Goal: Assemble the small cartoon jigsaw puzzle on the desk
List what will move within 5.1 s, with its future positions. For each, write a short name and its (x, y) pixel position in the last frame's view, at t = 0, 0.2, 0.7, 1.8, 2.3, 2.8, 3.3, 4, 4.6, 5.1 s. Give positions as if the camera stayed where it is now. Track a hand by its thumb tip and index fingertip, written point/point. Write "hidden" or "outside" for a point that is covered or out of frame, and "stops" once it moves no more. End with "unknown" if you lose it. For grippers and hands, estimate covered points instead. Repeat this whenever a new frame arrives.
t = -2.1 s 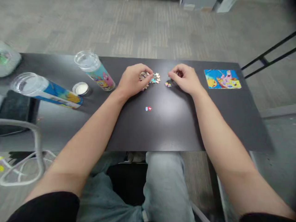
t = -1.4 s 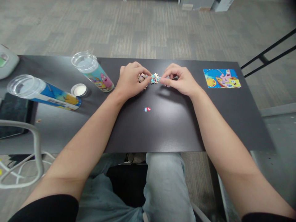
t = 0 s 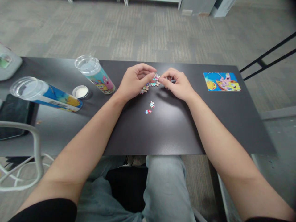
pink puzzle piece: (158, 80) (160, 87) (163, 111) (156, 103) (156, 106) stops
blue and white puzzle piece: hidden hidden hidden hidden hidden (158, 79) (167, 80) hidden hidden hidden
left hand: (160, 75)/(153, 75) (153, 76)/(150, 76) (152, 87)/(149, 84) (152, 75)/(147, 77) (158, 79)/(150, 80) (158, 82)/(154, 82) (159, 81)/(154, 79) (166, 86)/(159, 83) (164, 88)/(157, 84) (165, 94)/(159, 93)
right hand: (154, 80)/(160, 85) (155, 86)/(161, 90) (159, 85)/(166, 87) (156, 106)/(158, 105) (153, 103)/(159, 93) (155, 82)/(157, 80) (168, 79)/(165, 77) (156, 83)/(156, 77) (158, 79)/(160, 77) (171, 77)/(175, 73)

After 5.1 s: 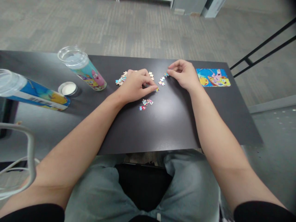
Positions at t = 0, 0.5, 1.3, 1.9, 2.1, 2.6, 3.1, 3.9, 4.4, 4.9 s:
turquoise puzzle piece: hidden hidden (146, 82) (154, 97) stops
teal puzzle piece: hidden hidden hidden hidden hidden hidden hidden (148, 83) (151, 90) (151, 89)
left hand: (159, 90)/(153, 90) (149, 77)/(147, 74) (156, 89)/(154, 86) (156, 96)/(153, 95) (154, 84)/(152, 79) (153, 82)/(152, 80) (153, 82)/(153, 79) (153, 81)/(153, 80) (155, 89)/(155, 82) (152, 82)/(150, 78)
right hand: (165, 74)/(169, 70) (154, 86)/(157, 78) (159, 77)/(159, 70) (152, 79)/(151, 76) (154, 81)/(154, 77) (160, 78)/(157, 77) (160, 75)/(162, 73) (154, 82)/(156, 77) (160, 84)/(161, 75) (152, 80)/(154, 81)

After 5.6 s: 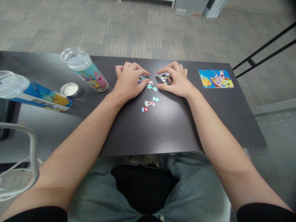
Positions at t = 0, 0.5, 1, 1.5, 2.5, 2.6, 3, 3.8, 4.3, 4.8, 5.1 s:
teal puzzle piece: (155, 89) (157, 104) stops
cream and pink puzzle piece: hidden (151, 82) (152, 82) (153, 82) (155, 92) (155, 97) stops
left hand: (153, 81)/(152, 77) (151, 80)/(150, 78) (153, 81)/(148, 78) (155, 86)/(149, 78) (157, 91)/(150, 75) (158, 97)/(151, 76) (154, 78)/(151, 71) (141, 56)/(146, 63) (142, 63)/(148, 69) (140, 58)/(150, 69) (142, 60)/(149, 70)
right hand: (156, 88)/(156, 75) (154, 83)/(154, 77) (154, 82)/(153, 82) (154, 81)/(154, 82) (161, 81)/(161, 71) (163, 78)/(163, 70) (172, 64)/(167, 67) (174, 62)/(170, 70) (159, 77)/(158, 77) (148, 88)/(146, 85) (149, 88)/(148, 88)

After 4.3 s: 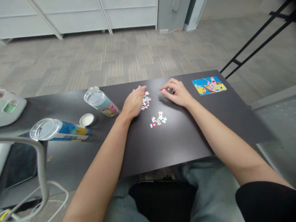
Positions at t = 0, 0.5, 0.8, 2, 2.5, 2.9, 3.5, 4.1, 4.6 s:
left hand: (145, 87)/(149, 88) (144, 85)/(151, 89) (144, 86)/(150, 90) (153, 104)/(150, 103) (154, 104)/(151, 105) (152, 105)/(153, 103) (150, 102)/(151, 95) (156, 106)/(159, 104) (159, 105)/(160, 106)
right hand: (160, 93)/(159, 93) (151, 104)/(149, 102) (153, 104)/(152, 104) (165, 100)/(162, 98) (164, 102)/(160, 101) (164, 104)/(159, 104) (162, 105)/(158, 106) (169, 86)/(173, 94) (169, 87)/(173, 96)

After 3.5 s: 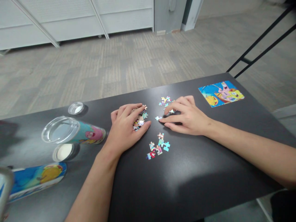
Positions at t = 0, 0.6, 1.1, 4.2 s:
blue puzzle piece with tan back: hidden (158, 121) (159, 123) (157, 142)
left hand: (148, 121)/(149, 110) (156, 126)/(159, 122) (160, 125)/(161, 125) outside
right hand: (163, 123)/(159, 123) (172, 100)/(178, 109) (172, 101)/(177, 111) (154, 127)/(149, 115)

